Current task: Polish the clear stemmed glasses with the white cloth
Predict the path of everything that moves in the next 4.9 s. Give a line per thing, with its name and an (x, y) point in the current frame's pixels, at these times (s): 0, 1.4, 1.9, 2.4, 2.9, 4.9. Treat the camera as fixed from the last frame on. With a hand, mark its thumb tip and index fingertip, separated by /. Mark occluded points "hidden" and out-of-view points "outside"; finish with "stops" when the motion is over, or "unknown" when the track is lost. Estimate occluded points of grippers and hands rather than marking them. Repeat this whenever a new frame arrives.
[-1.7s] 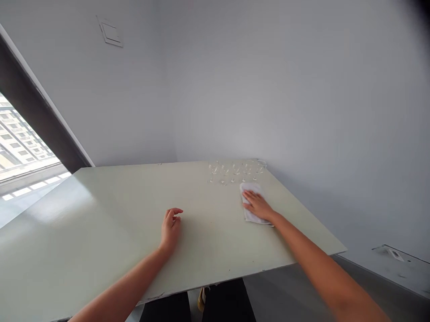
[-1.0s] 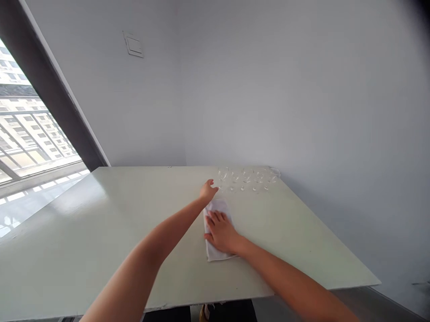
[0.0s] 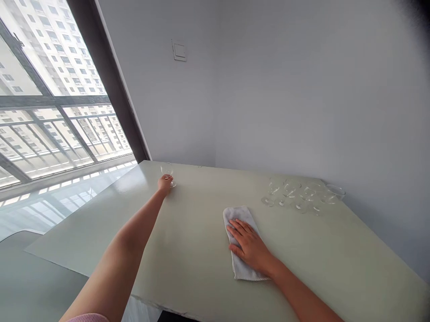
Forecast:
white cloth: hidden (247, 244) (244, 246) (245, 245) (292, 274) (283, 273)
clear stemmed glass: (271, 192) (209, 182) (161, 185) stops
left hand: (172, 175)/(170, 174) (213, 185)/(213, 184) (168, 188)/(165, 186) (164, 194)/(159, 188) (265, 207)/(265, 200) unknown

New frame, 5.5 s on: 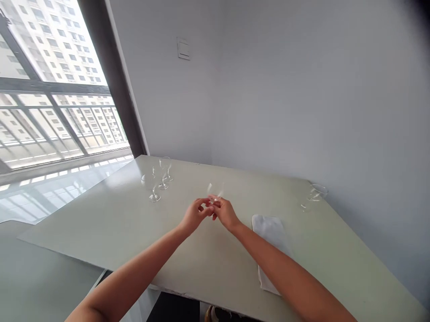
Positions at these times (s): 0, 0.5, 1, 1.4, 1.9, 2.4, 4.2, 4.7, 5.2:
white cloth: (272, 249) (272, 249) (272, 249) (272, 249) (272, 249) (272, 249) (213, 190) (288, 190) (304, 208)
clear stemmed glass: (215, 195) (146, 201) (138, 198) stops
clear stemmed glass: (314, 197) (314, 197) (314, 197) (314, 196) (250, 189) (174, 221) (124, 216) stops
left hand: (211, 208)/(211, 204) (156, 204)/(155, 203) (147, 202)/(144, 201) (128, 211)/(118, 206) (179, 220)/(182, 215) (178, 227)/(181, 223) (206, 269)/(215, 264) unknown
right hand: (213, 204)/(211, 197) (240, 212)/(236, 208) (310, 219)/(309, 217) (302, 201)/(308, 197) (244, 196)/(244, 191) (204, 241)/(195, 225) (205, 193)/(204, 185) (280, 185)/(282, 182) (295, 201)/(296, 197)

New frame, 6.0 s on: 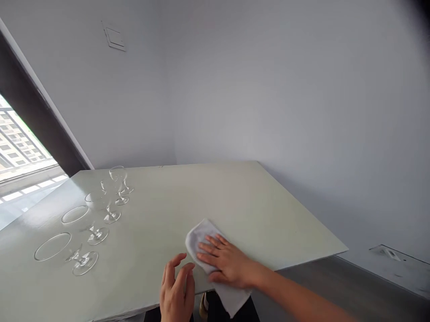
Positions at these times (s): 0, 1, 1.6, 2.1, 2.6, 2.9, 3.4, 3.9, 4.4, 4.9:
white cloth: (215, 264) (241, 194) (188, 246) (185, 246) (191, 239) (210, 210) (201, 220) (197, 232) (212, 236) (207, 244)
clear stemmed glass: (121, 180) (121, 180) (121, 180) (121, 184) (154, 188) (177, 191) (187, 203) (191, 211) (195, 222) (190, 238)
left hand: (187, 273)/(193, 267) (185, 274)/(193, 271) (156, 199)/(150, 195) (134, 178)/(129, 181) unknown
right hand: (212, 280)/(199, 256) (233, 191)/(235, 185) (181, 256)/(172, 235) (182, 267)/(171, 246) (187, 236)/(180, 232) (216, 199)/(212, 203) (204, 206)/(201, 199) (194, 220)/(190, 215) (204, 232)/(200, 228) (207, 249)/(198, 243)

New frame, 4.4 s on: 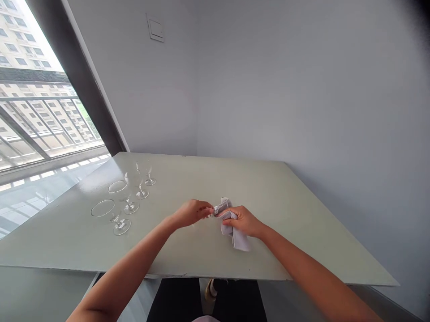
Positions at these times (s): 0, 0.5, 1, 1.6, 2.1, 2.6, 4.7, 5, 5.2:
white cloth: (233, 226) (228, 233) (225, 229) (218, 206) (228, 204) (217, 191) (207, 222) (204, 230) (204, 230)
clear stemmed glass: (215, 211) (212, 224) (215, 225) (210, 214) (219, 200) (215, 197) (184, 180) (189, 182) (198, 184)
left hand: (212, 212)/(211, 215) (210, 228)/(204, 232) (212, 234)/(200, 233) (208, 219)/(207, 225) (212, 211)/(217, 208) (213, 203)/(216, 205) (189, 182)/(179, 176) (198, 188)/(187, 178) (207, 192)/(197, 180)
right hand: (223, 221)/(218, 217) (225, 237)/(217, 231) (223, 240)/(211, 234) (220, 225)/(212, 209) (234, 183)/(220, 190) (217, 197)/(211, 198) (214, 218)/(212, 211) (205, 196)/(201, 192) (201, 195)/(199, 197)

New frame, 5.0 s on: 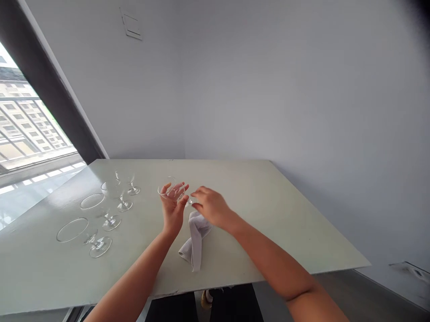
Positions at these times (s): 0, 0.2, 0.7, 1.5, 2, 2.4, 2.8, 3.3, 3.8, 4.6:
white cloth: (196, 240) (196, 240) (203, 237) (199, 235) (201, 232) (207, 225) (226, 201) (231, 197) (212, 217) (214, 237)
clear stemmed glass: (175, 191) (185, 193) (268, 173) (274, 172) stops
clear stemmed glass: (128, 182) (128, 182) (128, 182) (128, 182) (128, 185) (147, 180) (189, 186) (192, 193) (201, 200) (198, 223)
left hand: (186, 196)/(174, 186) (196, 199)/(185, 187) (209, 220)/(209, 204) (175, 193)/(170, 190) (141, 181)/(125, 182) (155, 178)/(152, 180) (189, 193)/(188, 191) (191, 199)/(188, 198) (202, 208)/(196, 196) (200, 225)/(197, 233)
right hand: (194, 203)/(190, 199) (191, 202)/(188, 204) (263, 181)/(262, 181) (205, 214)/(204, 207) (197, 227)/(195, 218) (205, 212)/(205, 211) (228, 195)/(228, 194) (232, 191)/(229, 193) (210, 211)/(205, 209) (213, 229)/(217, 232)

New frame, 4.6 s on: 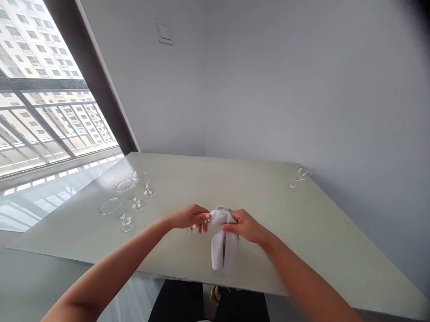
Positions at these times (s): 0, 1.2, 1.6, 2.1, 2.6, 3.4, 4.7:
white cloth: (223, 234) (223, 238) (241, 188) (237, 209) (226, 208) (225, 222) (213, 222)
clear stemmed glass: (208, 218) (209, 237) (212, 209) (223, 209) (222, 195) (223, 193) (200, 189)
left hand: (211, 221)/(208, 228) (208, 239)/(202, 249) (212, 213)/(216, 217) (216, 218)/(221, 212) (220, 204)/(223, 198) (229, 199)/(226, 190) (211, 193)/(198, 183)
right hand: (223, 227)/(227, 231) (232, 239)/(217, 243) (245, 200)/(232, 193) (229, 188)/(230, 206) (230, 196)/(219, 198) (221, 209)/(217, 215) (212, 217)/(214, 215)

